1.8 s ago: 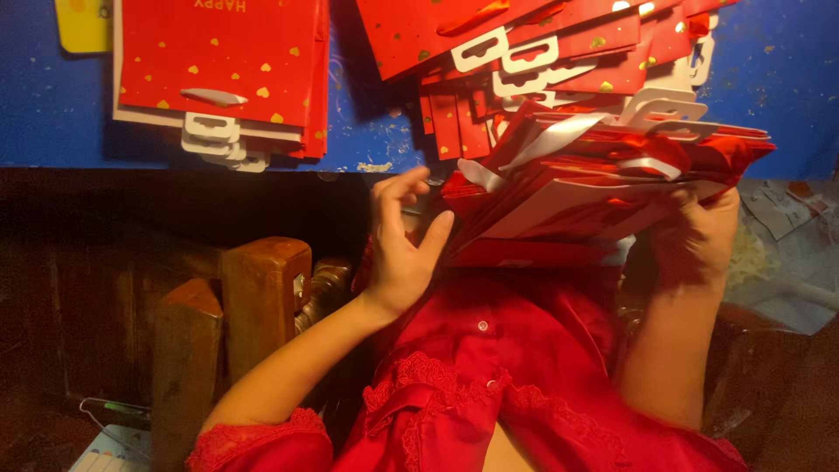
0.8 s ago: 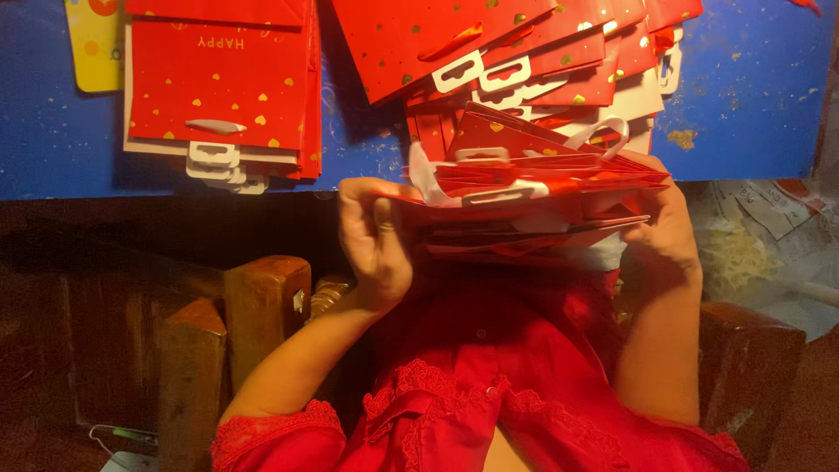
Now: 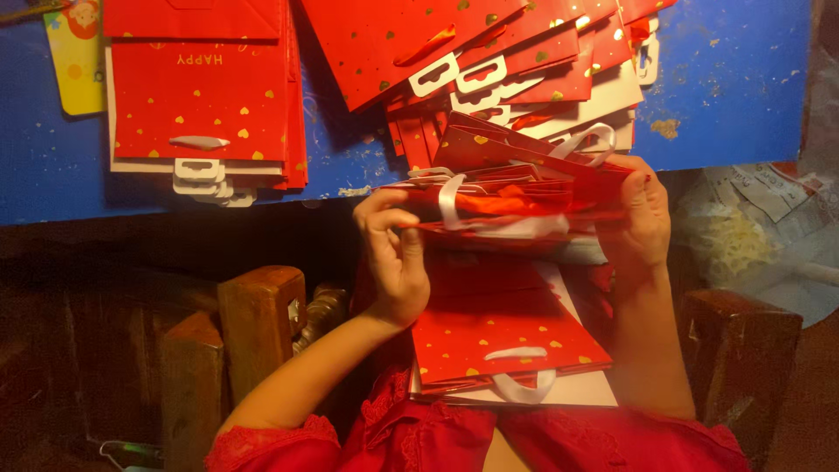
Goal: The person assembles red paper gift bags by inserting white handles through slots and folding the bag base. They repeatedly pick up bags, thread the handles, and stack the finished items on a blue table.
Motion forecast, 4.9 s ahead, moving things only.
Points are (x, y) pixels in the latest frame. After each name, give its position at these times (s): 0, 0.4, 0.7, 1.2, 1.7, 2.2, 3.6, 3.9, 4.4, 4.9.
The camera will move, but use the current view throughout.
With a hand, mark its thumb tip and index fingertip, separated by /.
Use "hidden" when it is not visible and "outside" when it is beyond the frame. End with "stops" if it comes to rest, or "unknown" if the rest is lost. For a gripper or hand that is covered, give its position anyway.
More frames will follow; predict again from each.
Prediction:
bundle of small red gift bags: (518, 210) (504, 210) (495, 227) (528, 253) (550, 299) (532, 292) (512, 181) (512, 181) (514, 199) (518, 195)
left hand: (415, 223)/(413, 217) (383, 245)/(387, 234) (373, 264)/(382, 255) (389, 281)/(390, 249) (429, 334)/(432, 313) (444, 311)/(425, 291) (434, 391)/(444, 327) (430, 279)/(448, 270) (464, 230)/(440, 178) (487, 213)/(489, 204)
right hand: (646, 177)/(601, 163) (624, 191)/(596, 173) (521, 238)/(521, 178) (624, 238)/(615, 216) (703, 254)/(639, 227) (717, 276)/(643, 204) (634, 416)/(579, 332) (620, 292)/(591, 266) (590, 227)/(573, 193) (550, 208)/(549, 196)

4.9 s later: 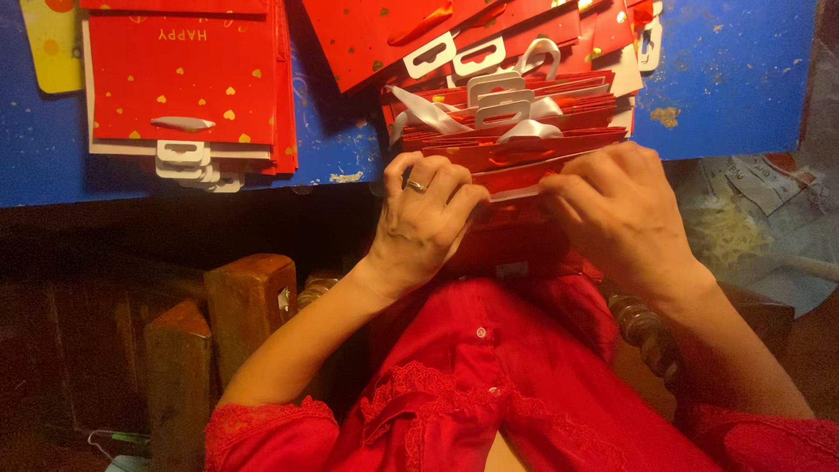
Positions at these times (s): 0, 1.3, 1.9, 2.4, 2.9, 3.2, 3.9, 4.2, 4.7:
bundle of small red gift bags: (514, 184) (514, 190) (510, 215) (506, 206) (509, 191) (510, 199) (511, 199) (511, 200) (511, 212)
left hand: (482, 201)/(484, 192) (509, 277)/(500, 212) (489, 257)/(473, 259) (487, 180)/(489, 135) (471, 215)/(480, 183) (469, 200)/(467, 181) (502, 223)/(526, 202) (499, 248)/(531, 225) (498, 216)/(519, 194)
right hand: (547, 197)/(545, 185) (549, 240)/(553, 202) (546, 318)/(519, 295) (545, 272)/(553, 249) (552, 239)/(535, 216) (540, 260)/(535, 243) (540, 269)/(536, 251) (540, 282)/(531, 262) (539, 296)/(533, 278)

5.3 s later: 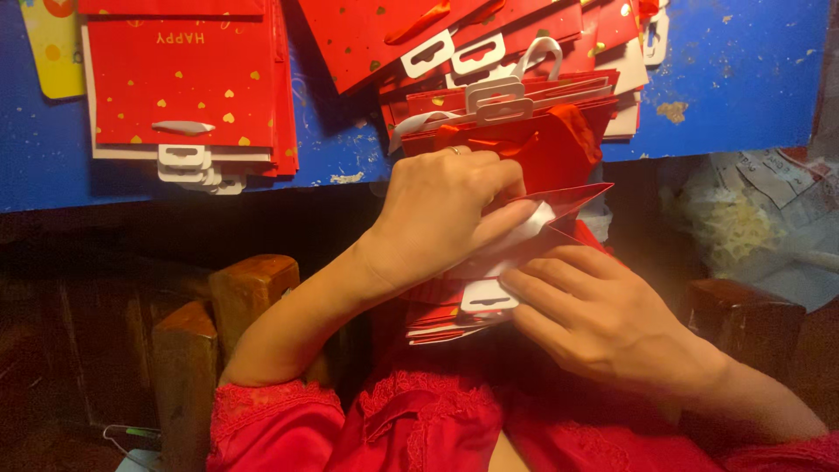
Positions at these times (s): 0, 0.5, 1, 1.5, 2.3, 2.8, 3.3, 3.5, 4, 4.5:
bundle of small red gift bags: (509, 229) (510, 214) (512, 214) (514, 224) (509, 217) (508, 218) (509, 218) (510, 219) (513, 246) (514, 248)
left hand: (532, 209)/(505, 201) (496, 234)/(523, 208) (498, 224)/(530, 193) (527, 224)/(520, 210) (467, 144)/(471, 123) (446, 174)/(449, 163) (438, 193)/(432, 188) (472, 240)/(443, 214) (448, 199)/(441, 141) (520, 279)/(551, 235)
right hand: (537, 327)/(529, 304) (540, 262)/(520, 245) (537, 279)/(525, 255) (541, 318)/(514, 292) (537, 279)/(544, 268) (546, 266)/(534, 243) (541, 282)/(526, 256) (547, 287)/(529, 260) (545, 348)/(533, 321) (538, 352)/(537, 337)

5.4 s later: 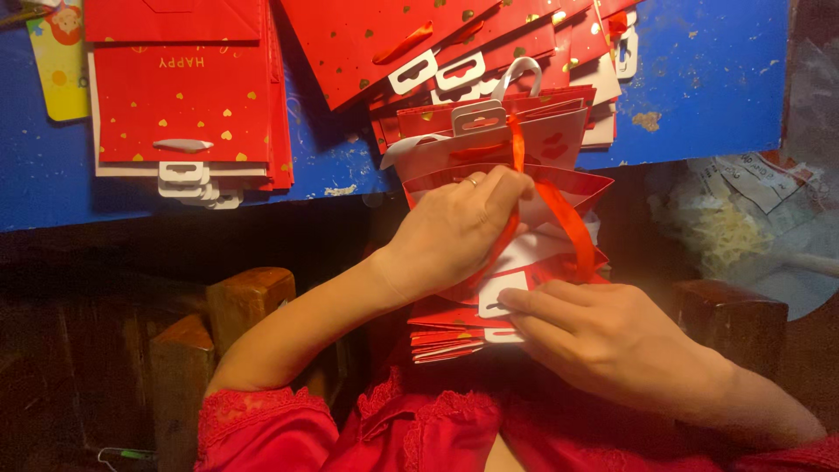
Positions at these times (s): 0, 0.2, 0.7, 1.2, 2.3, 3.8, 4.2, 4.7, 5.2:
bundle of small red gift bags: (509, 249) (503, 251) (505, 252) (507, 253) (497, 236) (497, 257) stops
left hand: (528, 220)/(529, 185) (559, 238)/(579, 201) (475, 225)/(489, 199) (455, 218)/(476, 215) (452, 167)/(448, 149) (474, 263)/(475, 243) (462, 241)/(482, 218) (479, 197)/(486, 157) (476, 250)/(492, 241)
right hand: (531, 343)/(528, 326) (524, 344)/(523, 327) (532, 340)/(526, 322) (541, 350)/(535, 335) (527, 289)/(506, 234) (547, 316)/(514, 287) (548, 321)/(518, 290) (543, 316)/(513, 290) (522, 278)/(511, 224)

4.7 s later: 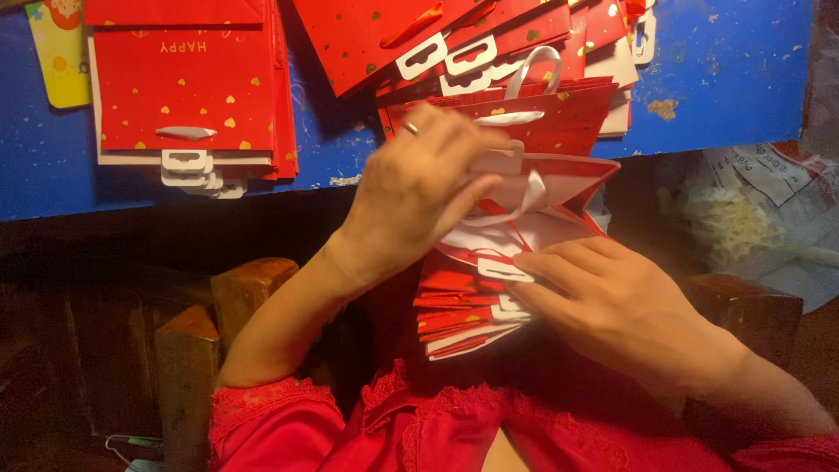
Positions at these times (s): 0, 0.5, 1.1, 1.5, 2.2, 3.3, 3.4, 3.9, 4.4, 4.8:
bundle of small red gift bags: (505, 249) (505, 244) (509, 240) (503, 237) (505, 258) (515, 223) (516, 229) (456, 266) (247, 114) (167, 56)
left hand: (489, 187)/(497, 145) (485, 241)/(501, 233) (480, 142)/(494, 101) (479, 226)/(469, 218) (498, 203)/(489, 196) (485, 217)/(491, 203) (486, 225)/(494, 209) (382, 274)/(380, 250) (155, 79)/outside (269, 136)/(229, 87)
right hand: (553, 308)/(522, 283) (532, 270)/(523, 215) (541, 280)/(519, 202) (550, 269)/(523, 233) (544, 290)/(520, 262) (548, 248)/(544, 167) (569, 247)/(547, 176) (536, 267)/(515, 211) unknown

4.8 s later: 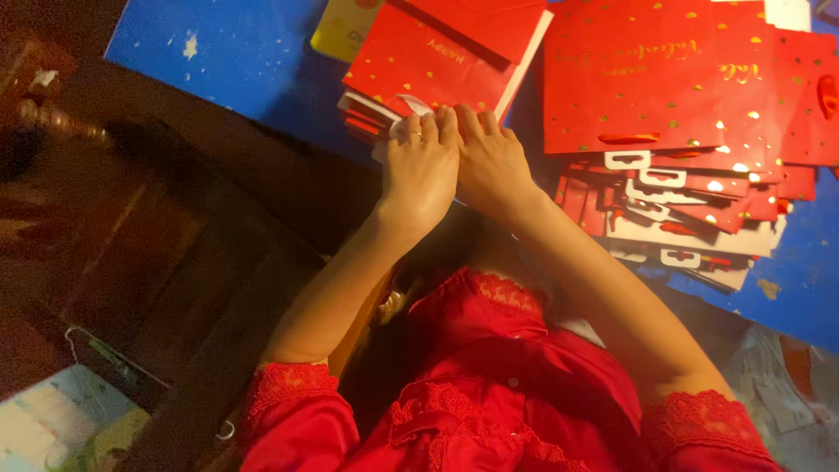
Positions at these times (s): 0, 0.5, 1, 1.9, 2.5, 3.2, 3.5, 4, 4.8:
bundle of small red gift bags: (443, 63) (459, 55) stops
bundle of large red gift bags: (655, 92) (655, 92) (691, 143) (711, 141) (781, 171) outside outside (801, 387) (710, 407)
left hand: (446, 150)/(444, 103) (561, 188)/(580, 109) (568, 227)/(625, 136) (566, 257)/(653, 134) (727, 255)/outside (799, 432)/outside (764, 381)/(790, 356) (691, 307)/(711, 315) (590, 380)/(633, 361)
right hand: (447, 161)/(444, 110) (659, 174)/(677, 138) (753, 142)/(757, 133) (757, 152)/(750, 127) (804, 195)/(798, 159) (827, 395)/(732, 359) (810, 442)/(710, 409) outside/(688, 457) (668, 412)/(668, 311)

